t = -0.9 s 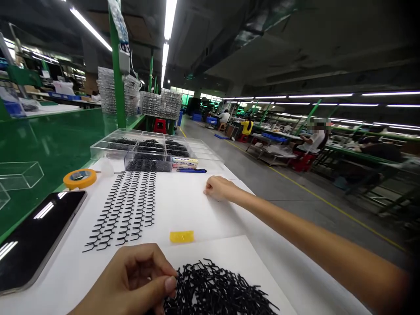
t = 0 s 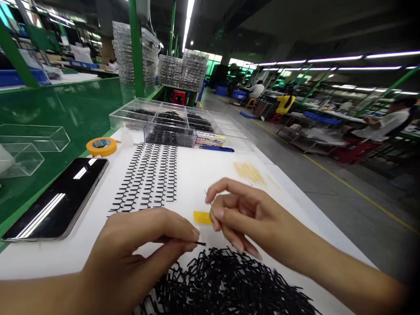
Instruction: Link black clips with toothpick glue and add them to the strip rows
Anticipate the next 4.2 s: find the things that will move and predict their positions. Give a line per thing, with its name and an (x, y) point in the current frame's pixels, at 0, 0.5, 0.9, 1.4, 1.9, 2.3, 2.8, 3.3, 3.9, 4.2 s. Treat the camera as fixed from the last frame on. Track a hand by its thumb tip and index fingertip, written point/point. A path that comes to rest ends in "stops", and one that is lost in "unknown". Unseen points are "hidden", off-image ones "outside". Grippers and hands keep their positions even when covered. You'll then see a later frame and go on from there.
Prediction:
black Y-shaped clip: (196, 242) (204, 251) (200, 253) (198, 253) (204, 263) (204, 262) (204, 271) (202, 258) (209, 282) (210, 287)
wooden toothpick: (211, 207) (217, 267) (213, 266) (211, 264) (214, 269) (213, 270) (212, 271) (211, 266) (216, 276) (218, 278)
left hand: (187, 237)/(196, 243) (182, 256)/(200, 259) unknown
right hand: (210, 208)/(205, 201) (203, 259)/(200, 259) (203, 257)/(204, 265) (202, 258)/(201, 265) (205, 255)/(203, 263) (204, 269)/(202, 269) (204, 273)/(202, 273) (202, 256)/(200, 259) (211, 277)/(206, 273) (218, 287)/(214, 277)

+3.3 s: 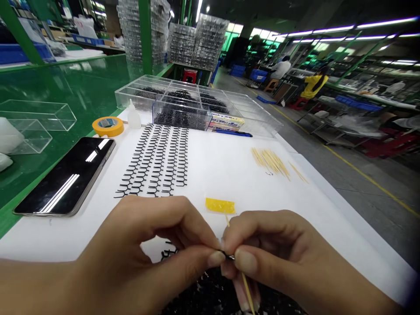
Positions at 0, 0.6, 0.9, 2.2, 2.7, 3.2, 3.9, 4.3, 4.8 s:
black Y-shaped clip: (226, 255) hidden hidden hidden hidden hidden (233, 270) stops
wooden toothpick: (241, 268) (251, 284) (253, 288) hidden hidden (256, 287) hidden (246, 284) (247, 282)
right hand: (228, 253)/(225, 257) (243, 285)/(236, 277) unknown

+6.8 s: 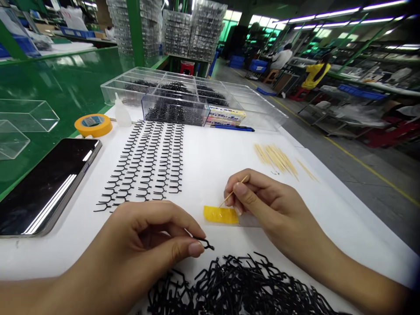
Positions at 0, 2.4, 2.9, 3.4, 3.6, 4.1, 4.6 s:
wooden toothpick: (306, 170) (306, 170) (306, 170) (300, 163) (311, 131) (256, 193) (234, 196)

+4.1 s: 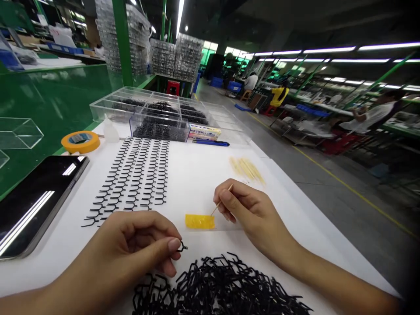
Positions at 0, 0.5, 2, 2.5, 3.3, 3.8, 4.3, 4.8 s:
black Y-shaped clip: (182, 247) (184, 250) (185, 254) (186, 255) stops
wooden toothpick: (222, 200) (215, 205) (230, 238) (231, 237) (236, 235) (231, 240) (231, 242) (238, 218)
left hand: (182, 228)/(179, 229) (184, 246)/(185, 253) (185, 246)/(184, 264) (185, 246)/(184, 264) (182, 253)/(189, 262) (175, 259)/(187, 270) (176, 257)/(188, 266) (175, 256)/(188, 267)
right hand: (219, 187)/(218, 205) (202, 196)/(204, 212) (202, 219)/(198, 237) (205, 221)/(201, 237) (217, 216)/(212, 229) (209, 219)/(206, 240) (209, 217)/(205, 236) (215, 204)/(211, 221)

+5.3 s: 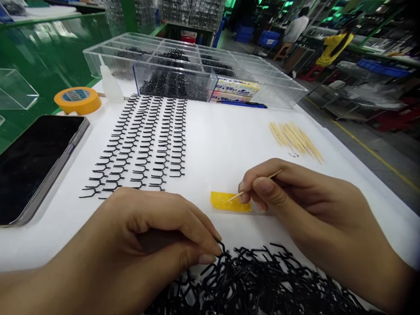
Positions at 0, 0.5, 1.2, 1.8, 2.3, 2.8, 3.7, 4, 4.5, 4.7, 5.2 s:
black Y-shaped clip: (222, 249) (221, 247) (221, 247) (220, 245) hidden (189, 183) (179, 183) (185, 184) (198, 196) stops
black Y-shaped clip: hidden hidden hidden hidden hidden hidden hidden hidden (288, 253) (293, 258) (207, 244)
wooden toothpick: (255, 186) (272, 202) (266, 228) (264, 230) (331, 182) (310, 170) (313, 167) (313, 169) (323, 152) (330, 153) (318, 154)
left hand: (200, 240)/(225, 262) (210, 224)/(219, 227) (202, 250)/(231, 278) (205, 237)/(229, 258) (202, 240)/(233, 261) (178, 177)/(173, 176) (175, 175)/(169, 170) (179, 176)/(174, 173) (289, 252)/(285, 243) (289, 258)/(289, 257) (208, 237)/(207, 246)
right hand: (246, 177)/(244, 198) (264, 183)/(256, 210) (265, 203)/(257, 233) (257, 207)/(234, 206) (332, 156)/(305, 192) (321, 150)/(288, 178) (325, 150)/(282, 175) (323, 149)/(285, 176) (343, 129)/(297, 154) (352, 130)/(303, 156) (334, 133)/(292, 156)

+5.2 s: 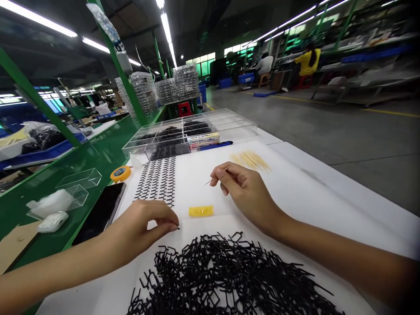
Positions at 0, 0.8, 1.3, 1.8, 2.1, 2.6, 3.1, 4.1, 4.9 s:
black Y-shaped clip: (177, 227) hidden hidden hidden hidden (179, 217) (189, 224) stops
wooden toothpick: (217, 177) (217, 176) (215, 179) (215, 179) (215, 177) (212, 183) (205, 195) (199, 204) (198, 206)
left hand: (176, 223)/(179, 230) (173, 222)/(174, 233) (173, 224)/(177, 234) (173, 224)/(176, 234) (171, 225)/(176, 236) (176, 214)/(179, 214) (183, 222)/(189, 228) (187, 223)/(189, 221) (187, 224)/(189, 224)
right hand: (213, 168)/(211, 180) (215, 170)/(212, 181) (212, 172)/(211, 185) (212, 173)/(210, 184) (211, 170)/(208, 181) (209, 175)/(209, 187) (200, 191)/(203, 203) (195, 196)/(196, 207) (195, 199)/(198, 212)

